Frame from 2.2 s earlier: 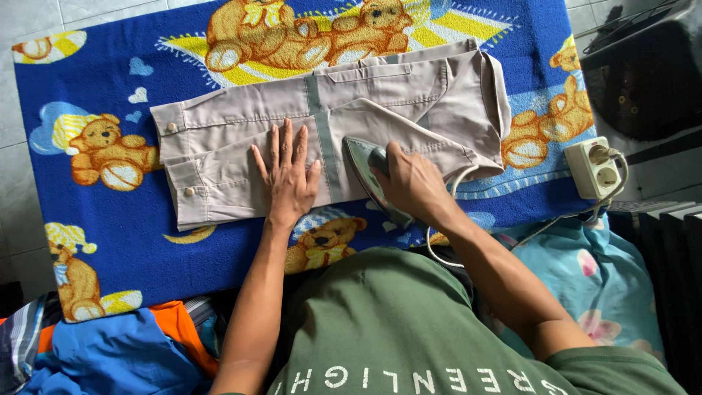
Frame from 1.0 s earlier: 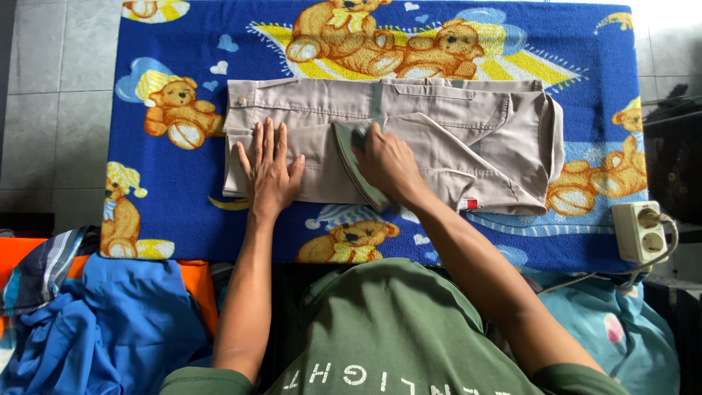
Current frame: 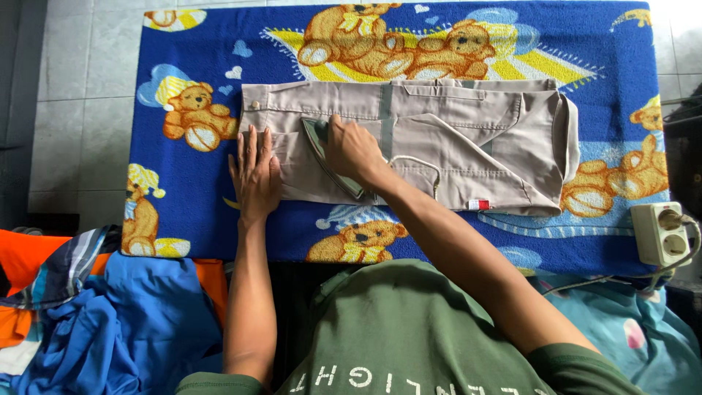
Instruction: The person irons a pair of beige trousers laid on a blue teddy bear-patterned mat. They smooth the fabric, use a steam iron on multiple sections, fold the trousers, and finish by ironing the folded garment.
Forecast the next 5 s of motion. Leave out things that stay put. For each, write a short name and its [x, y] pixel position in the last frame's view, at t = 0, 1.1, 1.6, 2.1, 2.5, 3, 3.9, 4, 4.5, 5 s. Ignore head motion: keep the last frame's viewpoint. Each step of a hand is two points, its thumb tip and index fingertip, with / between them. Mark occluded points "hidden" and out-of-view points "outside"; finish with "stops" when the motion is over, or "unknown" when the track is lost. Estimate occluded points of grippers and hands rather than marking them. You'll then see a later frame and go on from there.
grey-green electric iron: [333, 154] [356, 149] [574, 133] outside [689, 119] [658, 140] [653, 148] stops
beige trousers: [406, 145] [406, 145] [406, 145] [415, 154] [424, 150] [434, 147] [410, 142] [413, 143] [413, 146] [471, 150]
left hand: [276, 160]/[266, 130] [291, 162]/[268, 130] [422, 178]/[427, 154] [550, 210]/[554, 196] [564, 202]/[552, 199] [554, 228]/[577, 207] [272, 142]/[241, 141] [275, 143]/[246, 141] [271, 128]/[273, 121] [393, 121]/[381, 116]
right hand: [321, 138]/[338, 132] [347, 124]/[363, 121] [597, 112]/[594, 119] outside outside [683, 157]/[675, 158] [397, 151]/[409, 128] [364, 155]/[371, 126] [334, 159]/[348, 118] [404, 109]/[383, 100]

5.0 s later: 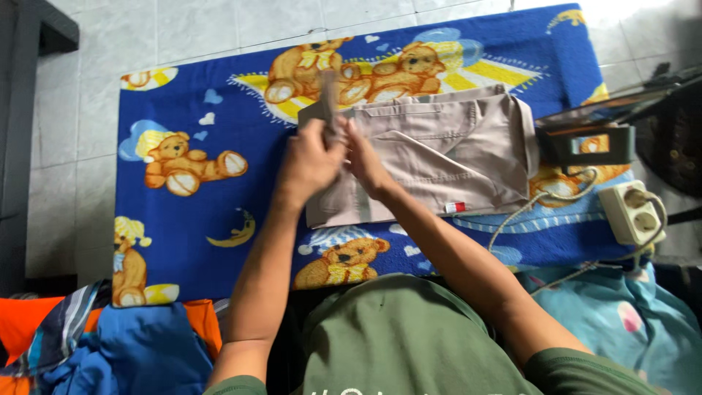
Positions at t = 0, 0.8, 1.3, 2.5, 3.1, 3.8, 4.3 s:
left hand: [341, 139]/[330, 136] [363, 164]/[346, 131] [380, 165]/[359, 130] [364, 140]/[345, 110] [370, 184]/[345, 146] [359, 136]/[337, 105] [373, 179]/[349, 144]
right hand: [353, 127]/[335, 121] [396, 135]/[391, 139] [415, 137]/[428, 118] [408, 151]/[421, 119] [372, 179]/[383, 133] [371, 138]/[389, 99] [373, 184]/[389, 144]

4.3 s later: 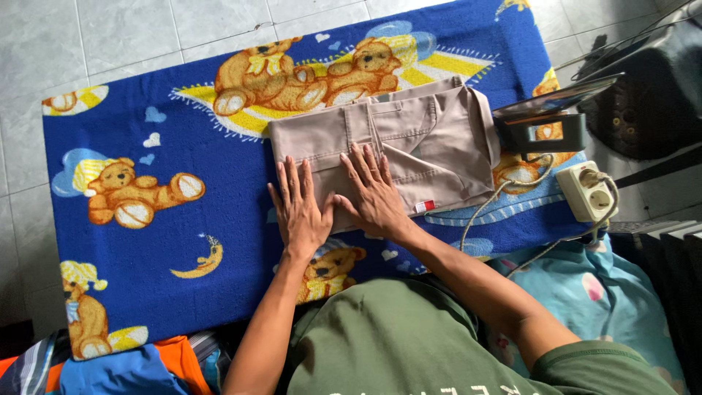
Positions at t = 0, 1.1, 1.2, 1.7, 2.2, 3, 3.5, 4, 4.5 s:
grey-green electric iron: [543, 123] [411, 132] [373, 149] [288, 127] [347, 134] [340, 120] [324, 137] [323, 123] [354, 143]
left hand: [334, 192]/[302, 159] [332, 194]/[283, 167] [330, 194]/[284, 169] [331, 199]/[282, 172] [331, 199]/[283, 173] [329, 201]/[281, 175] stops
right hand: [335, 197]/[345, 153] [409, 124]/[430, 99] [364, 138]/[380, 117] [273, 114]/[285, 102] [341, 127]/[351, 110] [327, 109]/[339, 94] [313, 130]/[325, 116] [304, 109]/[316, 101] [348, 137]/[359, 120]

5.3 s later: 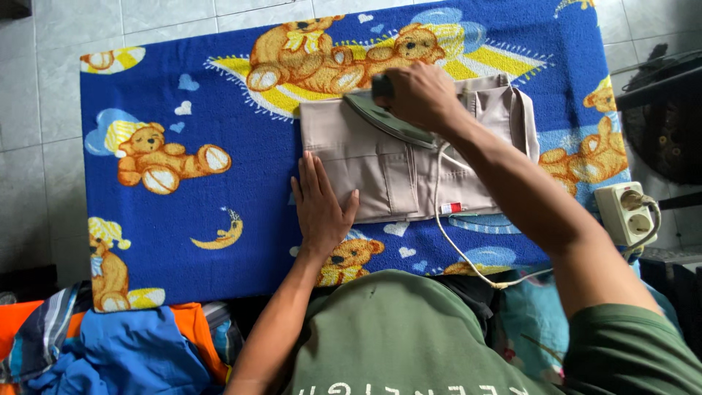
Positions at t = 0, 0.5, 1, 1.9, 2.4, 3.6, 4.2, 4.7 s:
grey-green electric iron: [393, 113] [389, 101] [405, 141] [380, 135] [327, 122] [390, 97] [388, 141] [342, 112]
right hand: [380, 98]/[393, 90] [375, 67]/[390, 69] [395, 133]/[407, 122] [367, 137]/[379, 118] [305, 108]/[323, 102] [385, 62]/[395, 70] [376, 132]/[391, 123] [323, 93]/[335, 90]

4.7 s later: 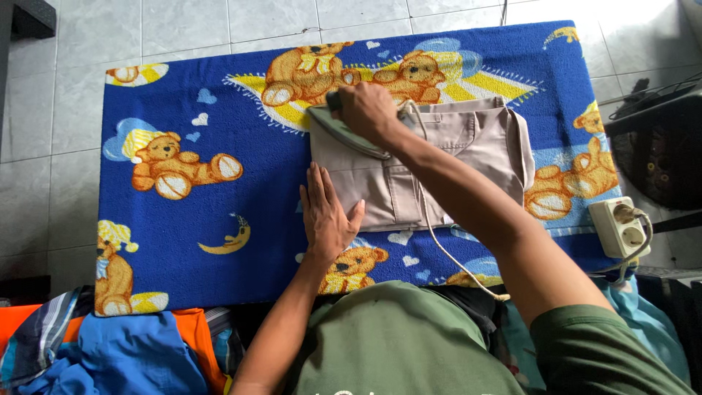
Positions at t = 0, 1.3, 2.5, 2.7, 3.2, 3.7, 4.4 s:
grey-green electric iron: [353, 125] [416, 140] [400, 129] [392, 133] [350, 123] [395, 137] [371, 141]
right hand: [337, 106]/[347, 104] [407, 127]/[421, 117] [388, 121]/[398, 110] [381, 122]/[394, 114] [338, 107]/[348, 99] [389, 130]/[393, 118] [356, 135]/[365, 120]

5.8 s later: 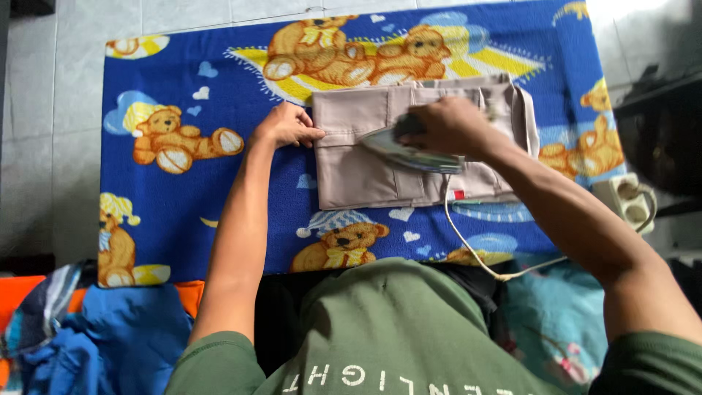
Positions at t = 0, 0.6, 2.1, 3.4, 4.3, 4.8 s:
grey-green electric iron: [410, 146] [387, 159] [375, 179] [355, 173] [369, 163] [382, 169]
right hand: [401, 142]/[407, 126] [367, 161]/[382, 144] [364, 176]/[372, 169] [340, 165]/[349, 162] [356, 152]/[368, 153] [370, 162]/[385, 158]

